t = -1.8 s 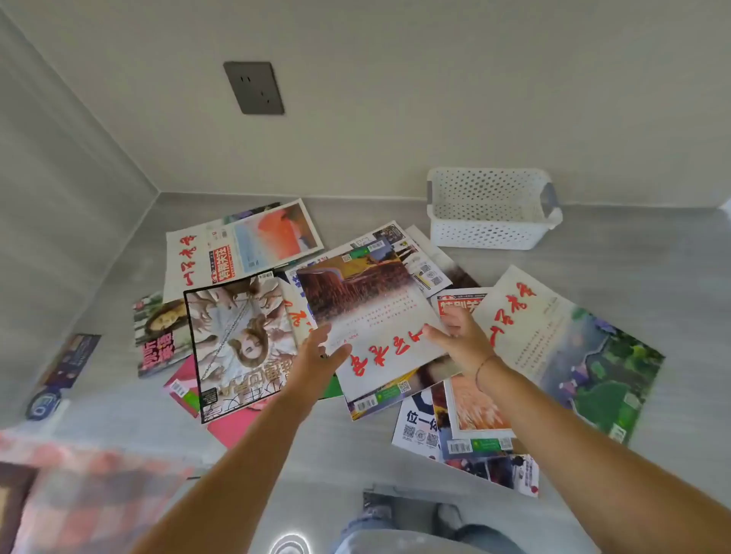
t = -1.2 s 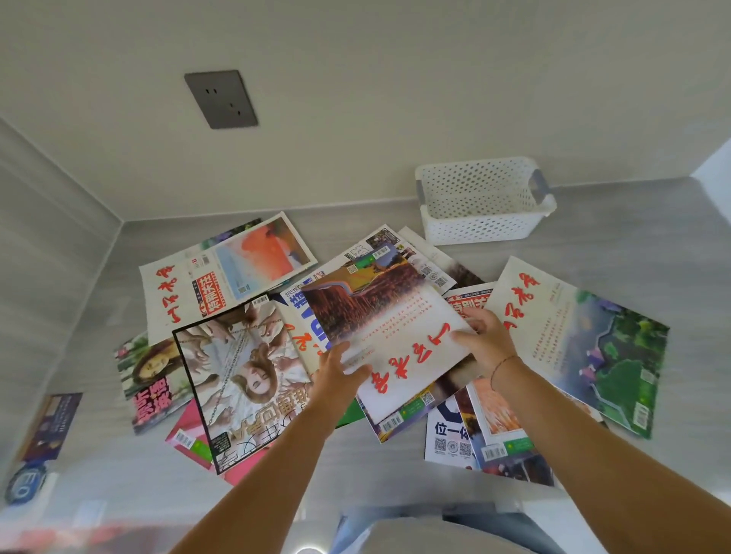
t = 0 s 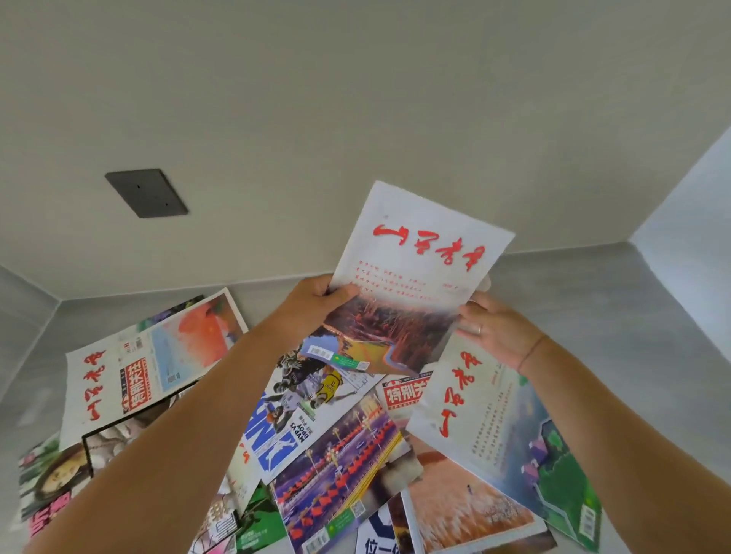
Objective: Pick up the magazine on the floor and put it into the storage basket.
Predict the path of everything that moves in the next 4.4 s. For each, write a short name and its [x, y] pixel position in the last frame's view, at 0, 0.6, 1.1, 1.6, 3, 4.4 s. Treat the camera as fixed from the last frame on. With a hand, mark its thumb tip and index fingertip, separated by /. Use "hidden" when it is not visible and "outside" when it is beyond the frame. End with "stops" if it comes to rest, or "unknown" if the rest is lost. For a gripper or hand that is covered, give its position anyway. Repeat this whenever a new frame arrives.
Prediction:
white magazine with red title and autumn forest cover: [409, 283] [428, 189] [419, 214] [417, 213] [413, 222] [413, 222]
white NBA magazine with blue title and several players: [311, 391] [311, 391] [311, 391] [311, 391] [326, 371] [306, 354]
left hand: [354, 289]/[358, 292] [368, 214]/[371, 212] [365, 234]/[367, 231] [358, 239]/[358, 234] [256, 416]/[235, 414] [267, 389]/[275, 375]
right hand: [455, 311]/[447, 294] [470, 208]/[466, 202] [461, 221]/[456, 220] [462, 225]/[462, 222] [374, 372]/[373, 364] [334, 346]/[346, 326]

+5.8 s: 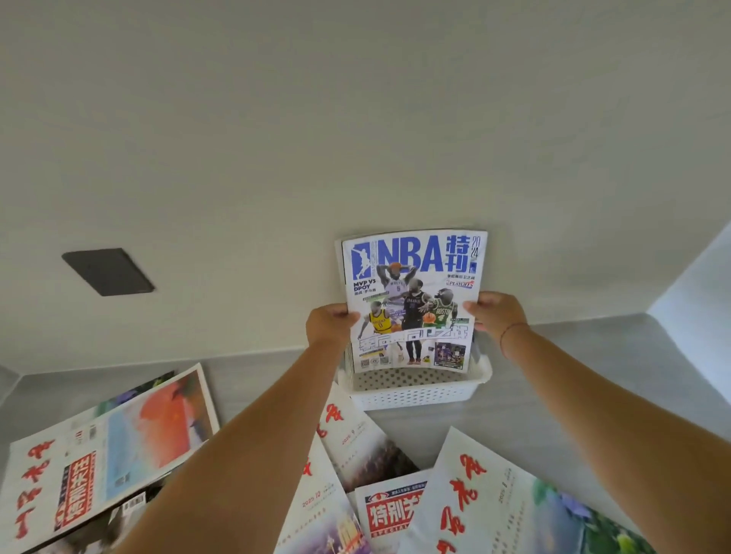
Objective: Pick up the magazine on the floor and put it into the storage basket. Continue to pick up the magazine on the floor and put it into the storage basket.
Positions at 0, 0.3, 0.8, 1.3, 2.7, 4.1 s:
white magazine with red title and purple parade cover: [320, 516] [320, 516] [320, 516] [320, 516] [300, 450] [411, 300]
left hand: [358, 315]/[359, 311] [355, 306]/[344, 301] [347, 303]/[353, 305] [284, 380]/[282, 376] [220, 491]/[226, 473] [354, 304]/[341, 300]
right hand: [463, 304]/[460, 302] [461, 297]/[468, 290] [456, 299]/[456, 293] [438, 356]/[439, 342] [364, 460]/[359, 445] [469, 304]/[466, 295]

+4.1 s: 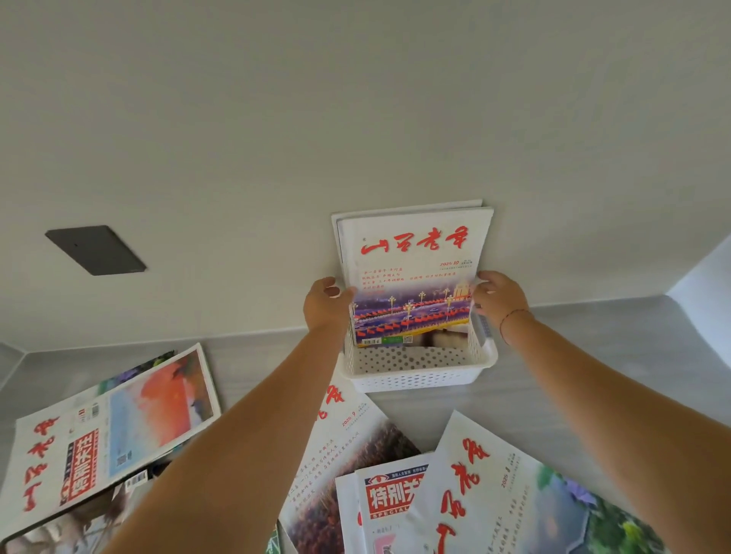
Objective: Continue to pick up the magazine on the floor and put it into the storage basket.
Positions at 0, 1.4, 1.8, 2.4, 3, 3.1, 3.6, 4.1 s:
white magazine with red title and purple parade cover: [413, 282] [426, 388] [426, 388] [426, 388] [426, 388] hidden hidden hidden
white magazine with red title and green pond cover: [520, 503] [521, 516] [509, 533] [457, 375] [415, 243] [413, 261] [414, 281] [476, 234]
left hand: [354, 285]/[341, 280] outside/[414, 542] outside/[454, 528] [399, 435]/[404, 428] [344, 287]/[346, 276] [348, 300]/[349, 289] [349, 302]/[354, 301] [332, 412]/[337, 410]
right hand: [476, 285]/[473, 276] [551, 490]/[547, 464] [540, 506]/[543, 474] [531, 420]/[519, 413] [469, 260]/[468, 249] [464, 274]/[465, 265] [468, 287]/[466, 281] [479, 419]/[486, 410]

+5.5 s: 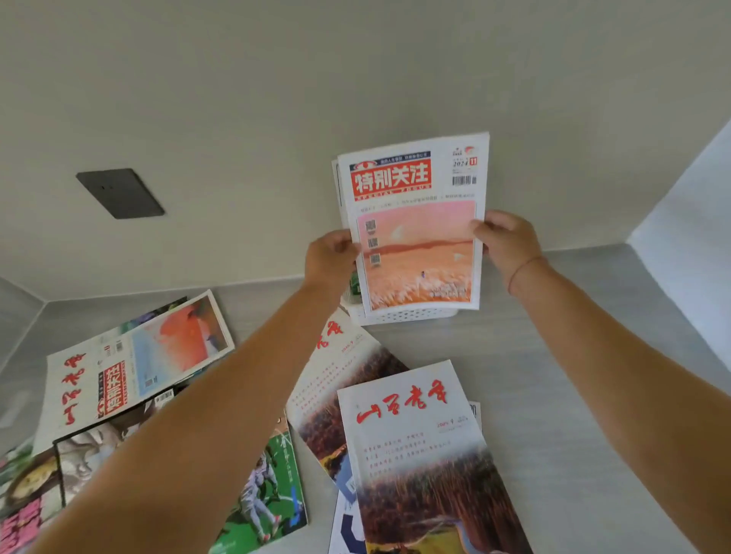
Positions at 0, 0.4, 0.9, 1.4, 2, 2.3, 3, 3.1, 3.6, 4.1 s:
Special Focus magazine with pink field cover: [417, 226] [396, 234] [395, 236] [398, 234] [398, 234] [398, 234] hidden hidden hidden hidden
white magazine with red title and autumn forest cover: [428, 468] [428, 468] [428, 468] [428, 468] [430, 473] [434, 476] [394, 215] [393, 203] [396, 225] [393, 224]
left hand: [354, 248]/[367, 239] [345, 241]/[350, 235] [346, 240]/[346, 236] [325, 290]/[316, 286] [353, 432]/[357, 433] [369, 450]/[371, 443] [332, 221]/[332, 221] [333, 209]/[332, 209] [345, 231]/[340, 231] [340, 244]/[336, 242]
right hand: [471, 224]/[463, 231] [440, 232]/[437, 230] [444, 230]/[442, 227] [460, 267]/[456, 266] [478, 440]/[478, 453] [482, 451]/[472, 468] [456, 210]/[448, 208] [453, 201]/[450, 205] [453, 229]/[452, 228] [449, 234]/[450, 228]

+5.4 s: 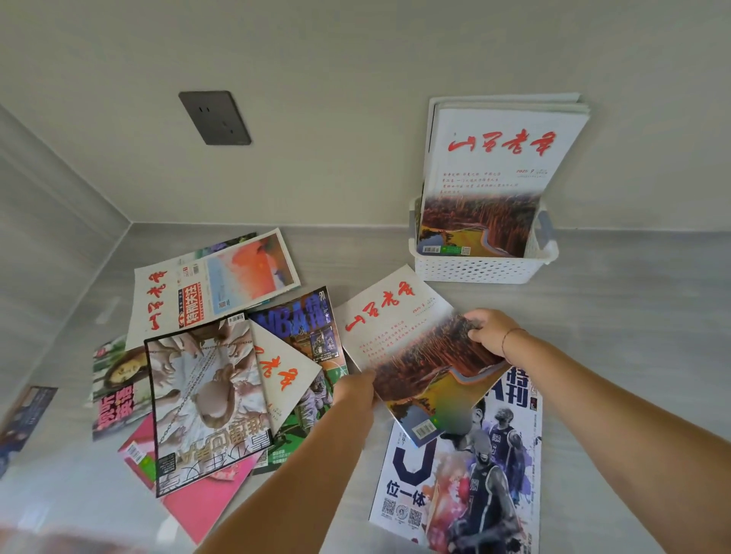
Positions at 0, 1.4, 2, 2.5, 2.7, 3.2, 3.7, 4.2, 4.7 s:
white magazine with red title and autumn forest cover: [420, 352] [532, 132] [513, 170] [516, 161] [520, 161] [517, 191] stops
NBA magazine with large number 3: [463, 463] [463, 463] [463, 463] [463, 463] [463, 463] [463, 463] [459, 446] [465, 437] [486, 319]
left hand: [375, 375]/[375, 377] [429, 161]/[432, 156] [428, 202]/[424, 199] [425, 196]/[437, 195] [423, 203]/[425, 195] [402, 339]/[393, 331] [418, 391]/[419, 389] [431, 385]/[437, 379] [440, 299]/[446, 293]
right hand: [471, 332]/[464, 314] [570, 163]/[568, 154] [542, 203]/[536, 201] [536, 195]/[531, 180] [547, 201]/[550, 202] [560, 391]/[570, 380] [541, 425]/[526, 420] [536, 417]/[526, 416] [550, 337]/[539, 327]

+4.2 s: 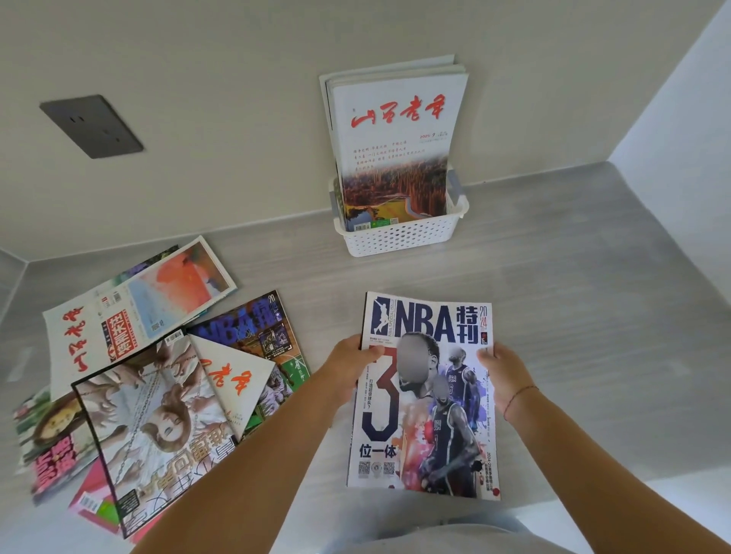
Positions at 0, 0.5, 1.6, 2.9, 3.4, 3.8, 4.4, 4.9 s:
NBA magazine with large number 3: [426, 391] [421, 279] [391, 142] [408, 160] stops
black-bordered magazine with woman and reaching hands: [157, 428] [157, 428] [157, 428] [157, 428] [134, 426] [120, 433] [188, 406] [266, 359]
left hand: [382, 350]/[386, 343] [371, 267]/[376, 261] [342, 166]/[340, 161] [254, 306]/[250, 306] [125, 446]/[114, 447] [127, 445]/[113, 441] [205, 365]/[180, 316] [281, 313]/[263, 325]
right hand: [478, 354]/[470, 356] [473, 280]/[463, 273] [440, 122]/[435, 118] [350, 259]/[348, 254] [218, 376]/[224, 366] [206, 394]/[208, 387] [245, 362]/[240, 354] [312, 287]/[313, 285]

